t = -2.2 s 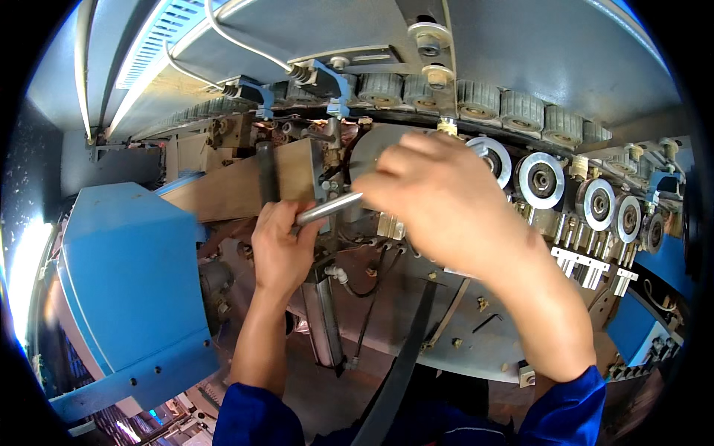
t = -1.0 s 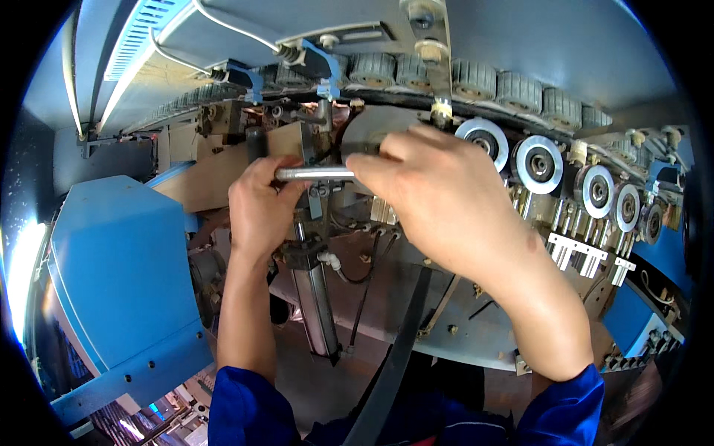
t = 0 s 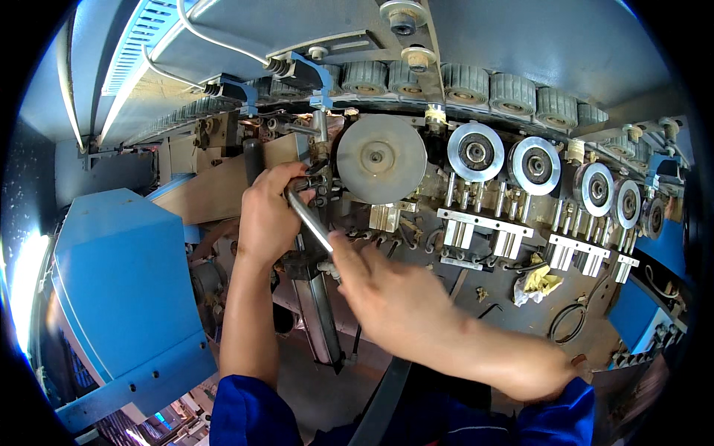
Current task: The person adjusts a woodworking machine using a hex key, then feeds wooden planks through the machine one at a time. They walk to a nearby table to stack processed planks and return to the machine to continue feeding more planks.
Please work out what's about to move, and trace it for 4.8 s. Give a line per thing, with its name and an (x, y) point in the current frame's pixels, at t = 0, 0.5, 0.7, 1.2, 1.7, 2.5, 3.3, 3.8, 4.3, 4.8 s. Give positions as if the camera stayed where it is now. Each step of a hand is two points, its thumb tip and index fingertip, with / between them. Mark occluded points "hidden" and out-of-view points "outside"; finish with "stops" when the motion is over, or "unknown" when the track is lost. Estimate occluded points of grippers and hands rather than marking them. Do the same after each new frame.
L-shaped steel socket wrench: (316, 227) (305, 243) (330, 219) (334, 176) (318, 230) (302, 238) (293, 239) (270, 248) (282, 281) (440, 322)
left hand: (307, 191)/(298, 168) (297, 197)/(288, 180) (293, 197)/(290, 178) (309, 188)/(294, 173) (305, 190)/(299, 171) (305, 194)/(300, 174) (254, 201)/(268, 184) (307, 195)/(292, 192) (321, 184)/(308, 180) (304, 189)/(292, 171)
right hand: (356, 288)/(349, 238) (331, 296)/(330, 251) (375, 254)/(368, 223) (396, 182)/(394, 171) (352, 284)/(352, 244) (324, 306)/(329, 257) (298, 311)/(304, 255) (298, 323)/(289, 245) (350, 351)/(320, 308) (448, 371)/(452, 337)

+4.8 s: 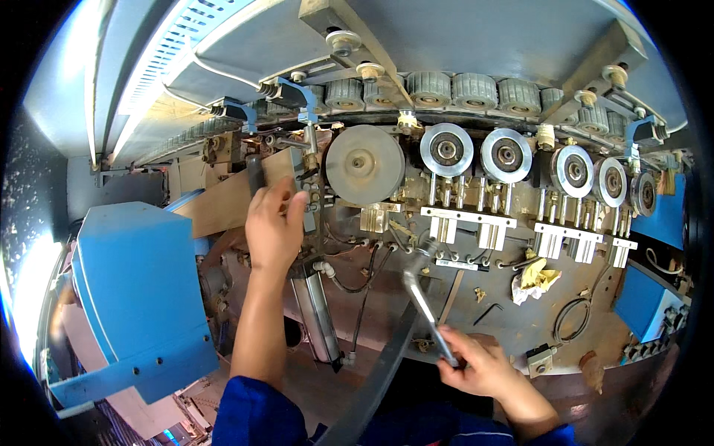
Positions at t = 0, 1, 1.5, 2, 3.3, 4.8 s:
L-shaped steel socket wrench: (425, 310) (489, 327) (496, 331) stops
short thin wooden strip: (450, 300) (450, 300) (444, 303) (355, 253) (279, 126) (274, 146)
left hand: (299, 196)/(288, 180) (323, 389)/(321, 378) (346, 396)/(348, 387) (366, 307)/(370, 269) (262, 126)/(267, 117) (270, 143)/(267, 141)
right hand: (442, 365)/(440, 327) (496, 338)/(498, 332) (436, 327)/(443, 315) (391, 308)/(384, 279) unknown

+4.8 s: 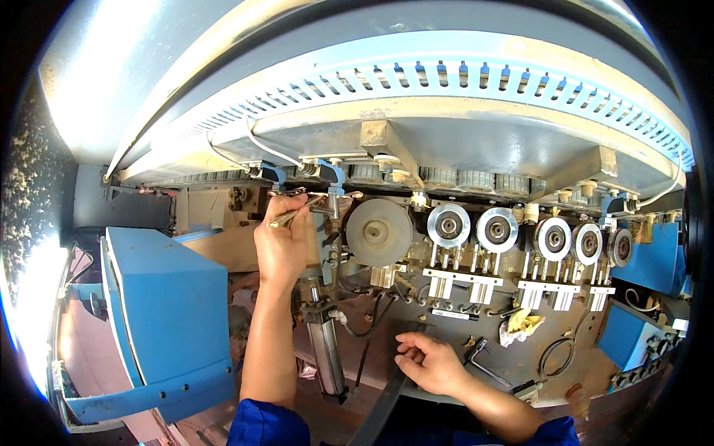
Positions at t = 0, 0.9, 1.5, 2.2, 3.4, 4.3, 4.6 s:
short thin wooden strip: (302, 209) (294, 202) (295, 194) (299, 186) (292, 191) (306, 204) (305, 204)
left hand: (301, 208)/(298, 206) (287, 200)/(284, 200) (301, 193)/(301, 191) (301, 179)/(294, 178) (293, 190)/(293, 186) (309, 206)/(312, 202) (308, 202)/(312, 194)
right hand: (398, 361)/(400, 341) (402, 363)/(405, 341) (407, 362)/(411, 342) stops

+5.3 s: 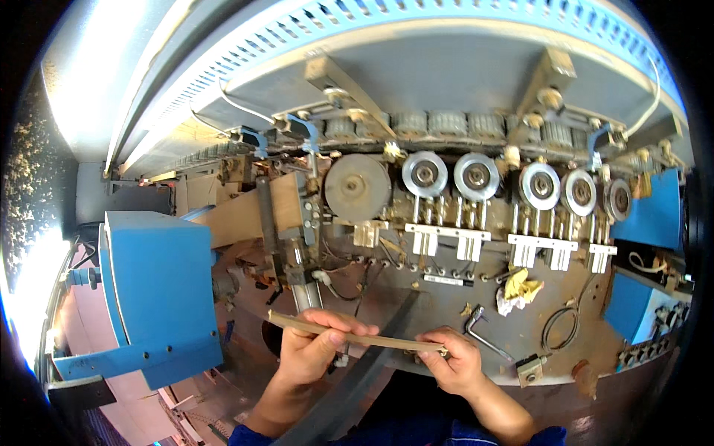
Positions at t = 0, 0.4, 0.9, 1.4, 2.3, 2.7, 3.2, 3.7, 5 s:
short thin wooden strip: (357, 338) (370, 340) (454, 351) stops
left hand: (338, 334)/(344, 328) (301, 361)/(306, 334) (297, 435)/(247, 408) outside/(238, 428) outside/(242, 425) outside/(248, 430) outside/(245, 428) outside/(239, 423) (539, 264)/(525, 217)
right hand: (418, 356)/(421, 331) (440, 374)/(436, 367) (521, 370)/(543, 359) (561, 369)/(547, 365) (562, 368)/(549, 369) (562, 367)/(547, 368) (562, 367)/(548, 368) (560, 366)/(548, 368) (556, 369)/(546, 371)

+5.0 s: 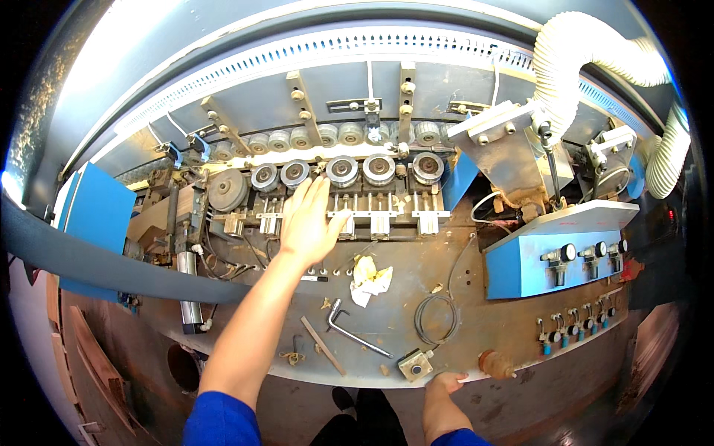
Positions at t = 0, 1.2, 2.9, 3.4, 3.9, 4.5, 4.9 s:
left hand: (344, 213)/(322, 180) (386, 169)/(358, 165) (492, 417)/(485, 414) (613, 340)/(609, 333) (626, 331)/(620, 331) (657, 198)/(652, 200) (656, 205)/(652, 206)

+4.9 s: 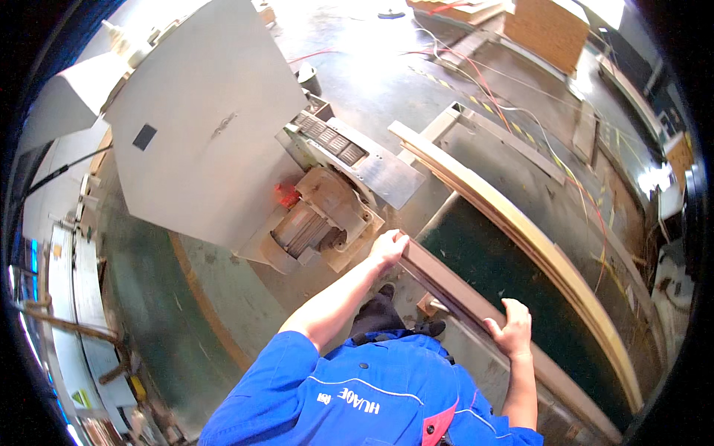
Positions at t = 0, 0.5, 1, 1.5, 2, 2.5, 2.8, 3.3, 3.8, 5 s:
long pale wooden plank: hidden hidden (322, 145) (337, 157) (356, 169) (383, 189) (399, 197) stops
left hand: (405, 238)/(401, 234) (359, 196)/(363, 201) (340, 166)/(344, 172) (367, 183)/(371, 187) (401, 208)/(401, 214) (390, 206)/(389, 212) (388, 209)/(379, 192) (375, 213)/(373, 186) (367, 208)/(365, 182) (355, 175)/(355, 181)
right hand: (487, 323)/(506, 301) (480, 325)/(496, 301) (485, 314)/(500, 297) (490, 309)/(504, 292) (493, 305)/(506, 286) (443, 245)/(444, 248) (464, 270)/(471, 270) (501, 304)/(504, 303) (486, 281)/(497, 271) (465, 273)/(479, 261)

